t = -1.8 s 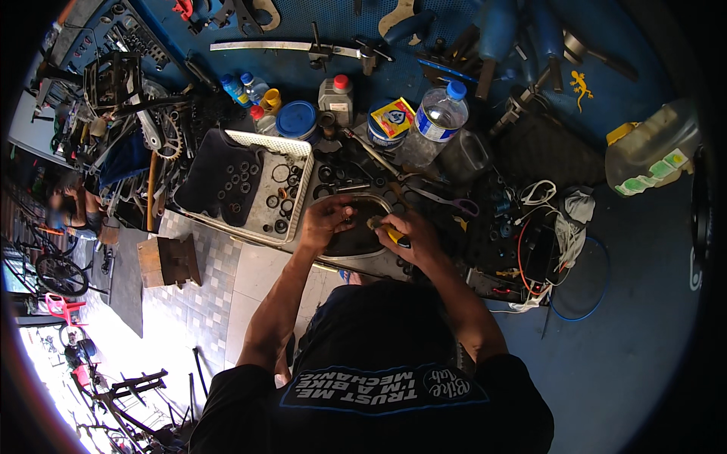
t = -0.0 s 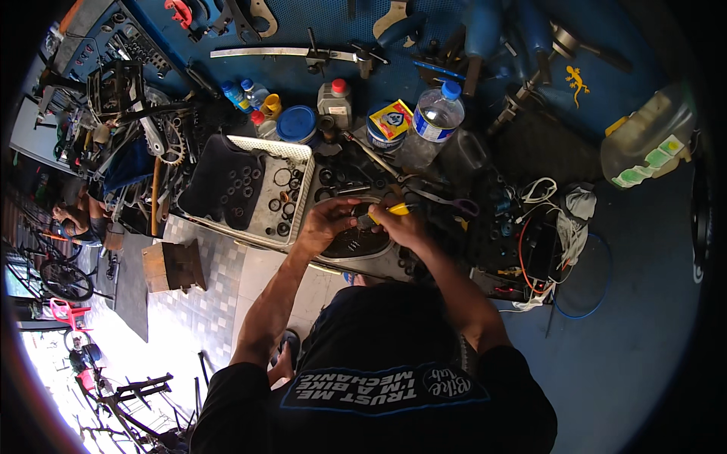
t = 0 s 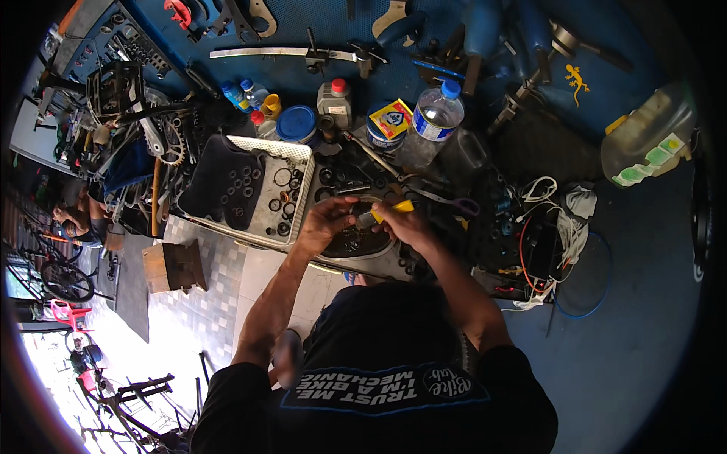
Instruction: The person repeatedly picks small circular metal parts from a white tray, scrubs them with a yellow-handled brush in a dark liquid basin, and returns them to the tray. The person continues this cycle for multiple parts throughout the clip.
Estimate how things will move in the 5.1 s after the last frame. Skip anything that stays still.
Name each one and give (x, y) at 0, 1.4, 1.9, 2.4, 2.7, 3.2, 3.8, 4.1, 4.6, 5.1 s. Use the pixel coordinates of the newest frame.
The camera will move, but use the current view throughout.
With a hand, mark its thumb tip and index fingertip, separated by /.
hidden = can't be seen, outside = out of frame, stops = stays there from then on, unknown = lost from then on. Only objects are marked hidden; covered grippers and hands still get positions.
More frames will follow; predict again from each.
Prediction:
yellow-handled brush: (389, 211) (399, 209) (386, 237) (379, 230) (396, 209) (387, 214) (390, 233) (394, 223) (385, 217) (411, 220)
left hand: (352, 216)/(353, 197) (347, 206)/(351, 194) (341, 203)/(349, 190) (348, 205)/(356, 199) (352, 214)/(354, 193) (352, 217)/(354, 196) (340, 201)/(347, 199) (333, 201)/(346, 195) (352, 210)/(358, 199) (352, 203)/(353, 189)
right hand: (374, 204)/(376, 212) (380, 203)/(381, 210) (378, 236)/(381, 223) (366, 225)/(366, 212) (378, 210)/(381, 213) (368, 217)/(371, 216) (382, 235)/(380, 224) (380, 227)/(379, 213) (369, 217)/(371, 209) (396, 214)/(398, 221)

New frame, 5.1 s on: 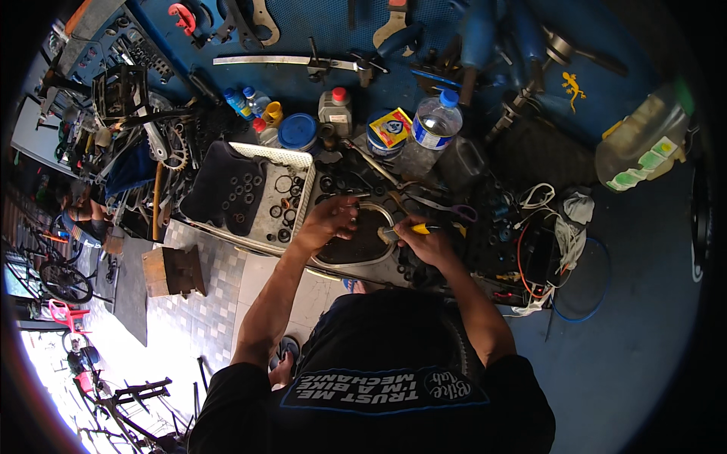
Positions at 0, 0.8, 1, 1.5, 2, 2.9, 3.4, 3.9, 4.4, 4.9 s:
yellow-handled brush: (411, 230) (415, 235) (418, 237) (412, 234) (404, 236) (392, 231) (386, 225) (378, 241) (390, 212) (389, 239)
small dark metal ring: (353, 212) (280, 182) hidden hidden hidden hidden hidden hidden hidden hidden
left hand: (353, 214)/(354, 199) (292, 191)/(279, 174) (236, 187)/(229, 169) (258, 189)/(258, 177) (343, 232)/(348, 214) (342, 217)/(342, 216) (347, 217)/(346, 216) (349, 216)/(347, 218) (352, 212)/(348, 211) (354, 211)/(353, 207)
right hand: (396, 225)/(398, 232) (402, 230)/(405, 235) (402, 233)/(406, 237) (399, 232)/(403, 233) (390, 234)/(394, 232) (377, 232)/(380, 226) (373, 218)/(373, 214) (367, 232)/(368, 222) (386, 201)/(381, 210) (376, 243)/(377, 231)

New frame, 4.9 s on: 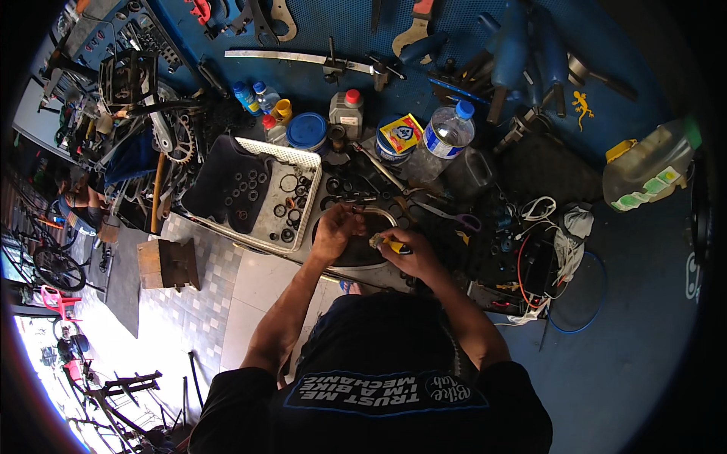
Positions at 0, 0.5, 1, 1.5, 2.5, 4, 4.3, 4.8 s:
yellow-handled brush: (392, 244) (390, 247) (394, 243) (393, 236) (395, 240) (386, 245) (378, 237) (397, 230)
left hand: (359, 214)/(358, 210) (355, 213)/(356, 209) (353, 216)/(359, 215) (351, 214)/(350, 215) (357, 219)/(353, 205) (339, 209)/(344, 200) (347, 220)/(351, 202) (355, 223)/(356, 211)
right hand: (380, 247)/(381, 236) (381, 251)/(387, 241) (386, 247)/(392, 240) (379, 233)/(382, 220) (385, 241)/(393, 236) (378, 248)/(382, 238) (367, 237)/(372, 226) (381, 223)/(386, 226)

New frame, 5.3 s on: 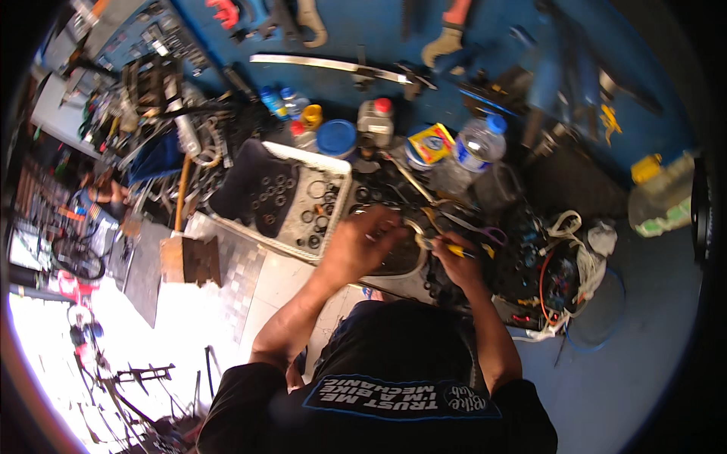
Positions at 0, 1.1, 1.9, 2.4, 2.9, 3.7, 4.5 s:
yellow-handled brush: (448, 247) (444, 256) (426, 254) (426, 257) (428, 258) (419, 257) (408, 257)
dark metal bearing ring: hidden hidden hidden hidden hidden (379, 245) (365, 236)
left hand: (399, 235)/(393, 221) (255, 161)/(251, 163) (358, 241)/(365, 231) (373, 249)/(377, 237) (382, 238)/(377, 232) (374, 257)/(377, 240) (363, 228)/(367, 223)
right hand: (433, 242)/(434, 244) (429, 254)/(433, 251) (416, 257)/(418, 246) (416, 261)/(418, 249) (415, 262)/(419, 251) (409, 261)/(414, 253) (403, 259)/(406, 252)

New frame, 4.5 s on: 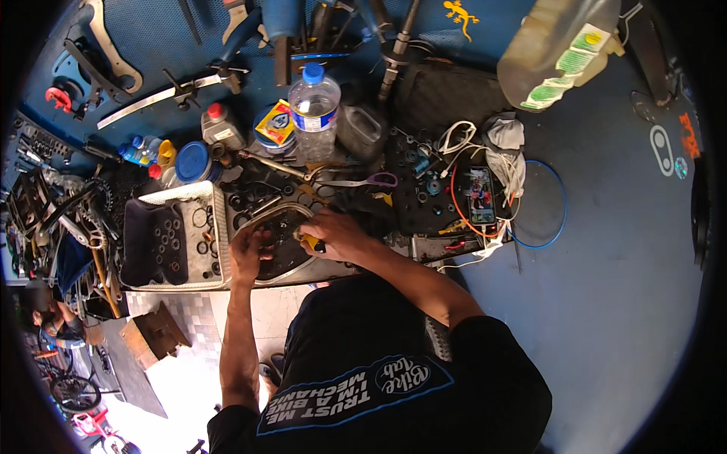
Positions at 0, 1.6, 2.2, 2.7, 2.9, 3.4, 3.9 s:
dark metal bearing ring: (265, 237) (268, 235) (266, 234) (266, 233) (270, 231) (267, 231) (255, 218)

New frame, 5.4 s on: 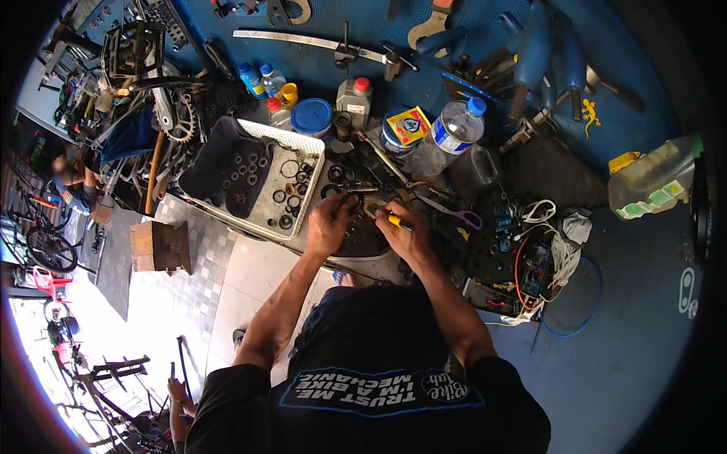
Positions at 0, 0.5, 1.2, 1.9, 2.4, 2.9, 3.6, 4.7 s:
yellow-handled brush: (391, 218) (394, 224) (387, 226) (391, 233) (396, 231) (386, 242) (394, 218) (399, 226)
dark metal bearing ring: (352, 202) (350, 198) (351, 208) (353, 214) (345, 221) (356, 218) (352, 218) (349, 205)
left hand: (345, 207)/(346, 196) (340, 200)/(345, 191) (344, 211)/(348, 205) (342, 212)/(350, 208) (337, 208)/(347, 205) (351, 222)/(354, 201) (349, 219)/(354, 209) (343, 205)/(349, 200)
right hand: (377, 211)/(382, 212) (381, 223)/(387, 220) (373, 226)/(377, 216) (375, 233)/(377, 221) (384, 231)/(387, 220) (377, 244)/(384, 230) (375, 217)/(376, 208) (384, 219)/(386, 220)

